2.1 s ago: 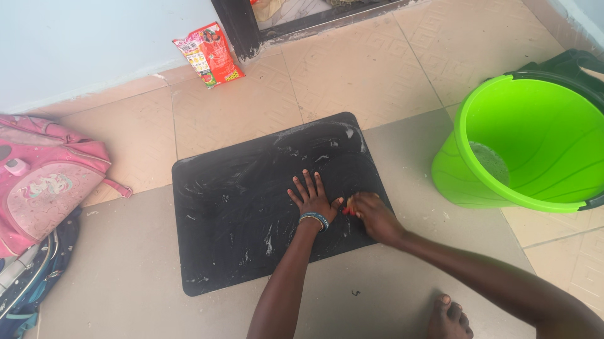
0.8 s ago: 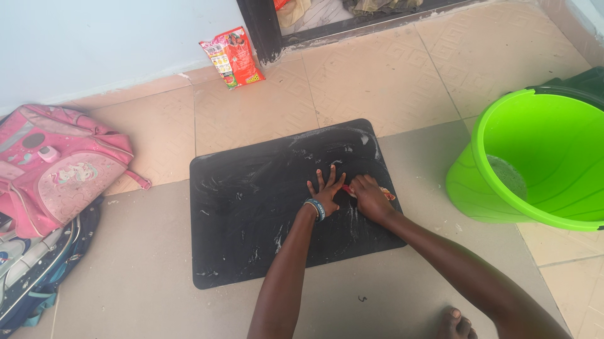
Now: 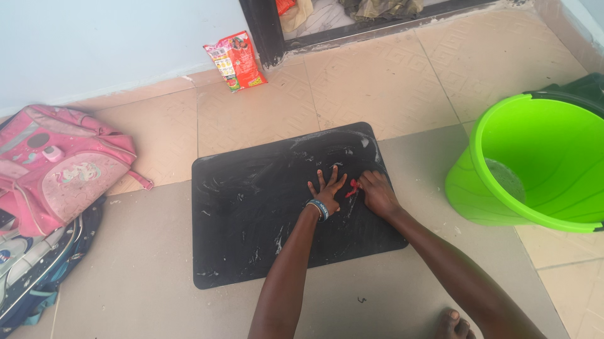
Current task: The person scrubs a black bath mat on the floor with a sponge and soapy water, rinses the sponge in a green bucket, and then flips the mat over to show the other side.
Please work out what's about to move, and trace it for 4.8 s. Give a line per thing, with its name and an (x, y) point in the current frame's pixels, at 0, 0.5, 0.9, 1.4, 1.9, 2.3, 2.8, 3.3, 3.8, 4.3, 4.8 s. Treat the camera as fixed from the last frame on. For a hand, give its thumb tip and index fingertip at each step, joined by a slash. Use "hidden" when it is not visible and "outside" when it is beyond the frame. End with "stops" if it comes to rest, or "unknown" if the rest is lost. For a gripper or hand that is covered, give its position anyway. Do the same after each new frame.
red-orange net sponge: (359, 186) (345, 209) (357, 203) (364, 166) (354, 214) (365, 196) (359, 153) (361, 148) (331, 129) (301, 195) (342, 146)
left hand: (335, 210)/(345, 174) (332, 210)/(344, 175) (335, 202)/(344, 174) (332, 203)/(345, 173) (337, 203)/(348, 173) (347, 205)/(354, 177) (374, 217)/(351, 164) (375, 199)/(356, 148) (338, 195)/(305, 157) (298, 200)/(265, 176) (303, 204)/(265, 179)
right hand: (363, 185)/(358, 183) (355, 217)/(342, 212) (352, 211)/(347, 208) (368, 170)/(364, 166) (351, 202)/(347, 199) (358, 214)/(353, 197) (362, 151)/(355, 145) (365, 151)/(360, 140) (334, 136)/(325, 130) (303, 204)/(292, 196) (348, 151)/(344, 143)

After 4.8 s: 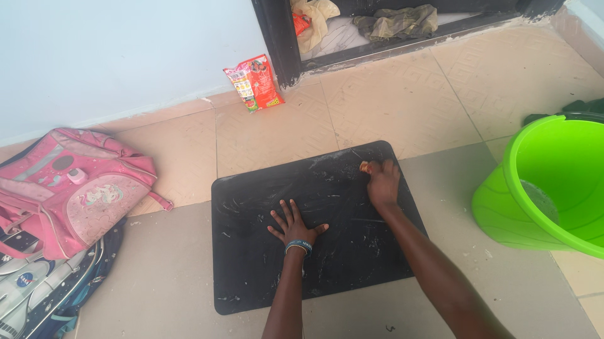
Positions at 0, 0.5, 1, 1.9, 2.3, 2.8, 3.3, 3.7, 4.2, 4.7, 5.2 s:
red-orange net sponge: (368, 168) (331, 206) (350, 171) (325, 157) (384, 167) (337, 201) (329, 210) (368, 159) (361, 174) (340, 201) (335, 191)
left hand: (329, 227)/(289, 201) (335, 226)/(288, 200) (338, 225)/(288, 197) (337, 220)/(287, 189) (338, 220)/(288, 190) (336, 222)/(289, 188) (331, 213)/(289, 185) (338, 217)/(289, 186) stops
right hand: (375, 173)/(371, 165) (329, 219)/(330, 206) (355, 172)/(349, 169) (326, 159)/(326, 158) (377, 166)/(381, 166) (352, 186)/(353, 184) (329, 210)/(325, 203) (369, 153)/(372, 156) (358, 179)/(364, 168) (341, 202)/(341, 197) (337, 195)/(337, 191)

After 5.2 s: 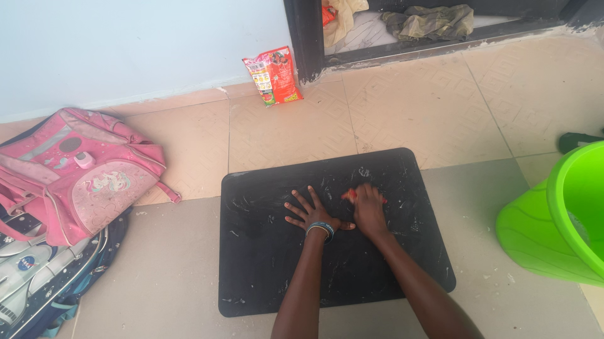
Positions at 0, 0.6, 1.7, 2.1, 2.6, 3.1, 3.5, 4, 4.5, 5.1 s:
red-orange net sponge: (354, 195) (335, 181) (317, 182) (322, 218) (304, 197) (301, 175) (313, 209) (306, 214) (289, 182) (288, 194)
left hand: (354, 226)/(306, 188) (351, 238)/(310, 196) (354, 242)/(303, 202) (349, 236)/(296, 206) (340, 234)/(291, 203) (329, 235)/(286, 190) (321, 218)/(289, 187) (318, 234)/(284, 194) (317, 240)/(282, 192) (319, 224)/(273, 187)
right hand: (356, 199)/(356, 194) (336, 184)/(338, 171) (319, 185)/(319, 183) (322, 223)/(323, 218) (310, 198)/(310, 193) (305, 180)/(305, 174) (314, 216)/(314, 211) (306, 219)/(308, 216) (292, 184)/(291, 177) (289, 197)/(288, 191)

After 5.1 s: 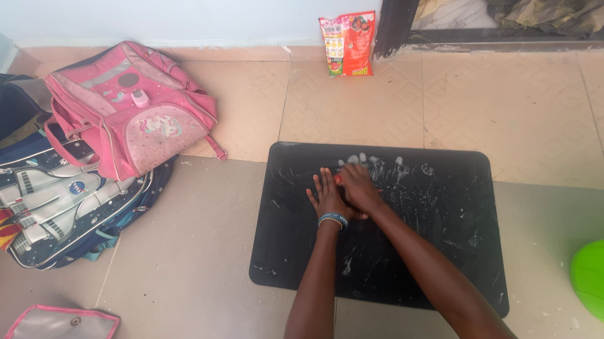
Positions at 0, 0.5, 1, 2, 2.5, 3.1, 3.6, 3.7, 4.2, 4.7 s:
red-orange net sponge: (341, 179) (349, 214) (339, 202) (339, 214) (330, 208) (329, 177) (346, 223) (343, 213) (348, 213) (378, 193)
left hand: (368, 218)/(325, 168) (357, 227)/(323, 177) (345, 224)/(315, 182) (327, 214)/(318, 181) (325, 213)/(318, 182) (325, 213)/(319, 185) (328, 214)/(321, 183) (328, 213)/(321, 182) (325, 212)/(324, 183) (367, 237)/(361, 212)
right hand: (341, 182)/(341, 176) (350, 215)/(351, 212) (342, 204)/(344, 198) (341, 217)/(338, 213) (333, 209)/(334, 205) (331, 178)/(331, 174) (351, 230)/(350, 223) (348, 217)/(346, 210) (349, 217)/(351, 214) (373, 194)/(381, 193)

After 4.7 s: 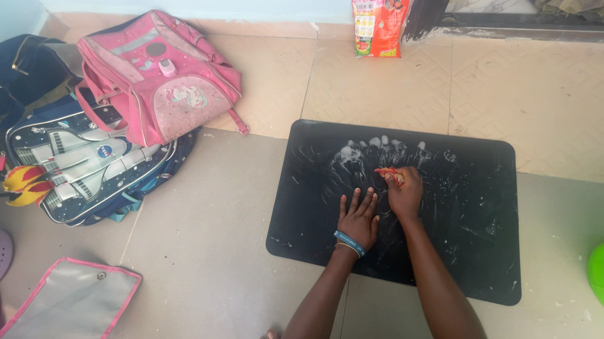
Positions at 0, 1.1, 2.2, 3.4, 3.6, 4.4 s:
red-orange net sponge: (392, 175) (377, 179) (343, 183) (336, 211) (354, 179) (351, 165)
left hand: (377, 216)/(374, 192) (348, 165)/(342, 145) (338, 166)/(340, 141) stops
right hand: (386, 176)/(394, 176) (378, 183)/(379, 180) (356, 188)/(339, 186) (343, 214)/(338, 206) (359, 182)/(360, 180) (358, 167)/(355, 164)

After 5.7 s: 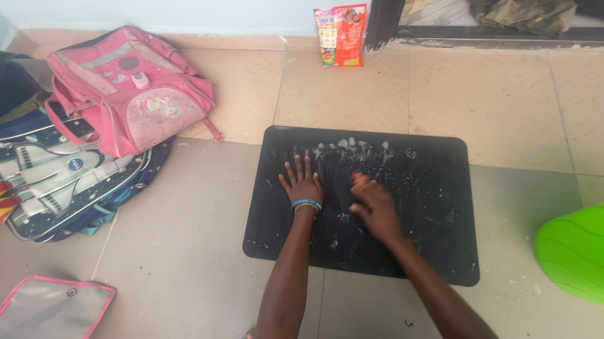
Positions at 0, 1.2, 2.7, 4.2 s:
red-orange net sponge: (361, 180) (308, 156) (382, 187) (466, 168)
left hand: (315, 174)/(306, 157) (292, 176)/(283, 161) (349, 184)/(343, 165) (397, 183)/(377, 160)
right hand: (356, 207)/(356, 191) (312, 166)/(303, 163) (386, 200)/(391, 192) (459, 185)/(475, 173)

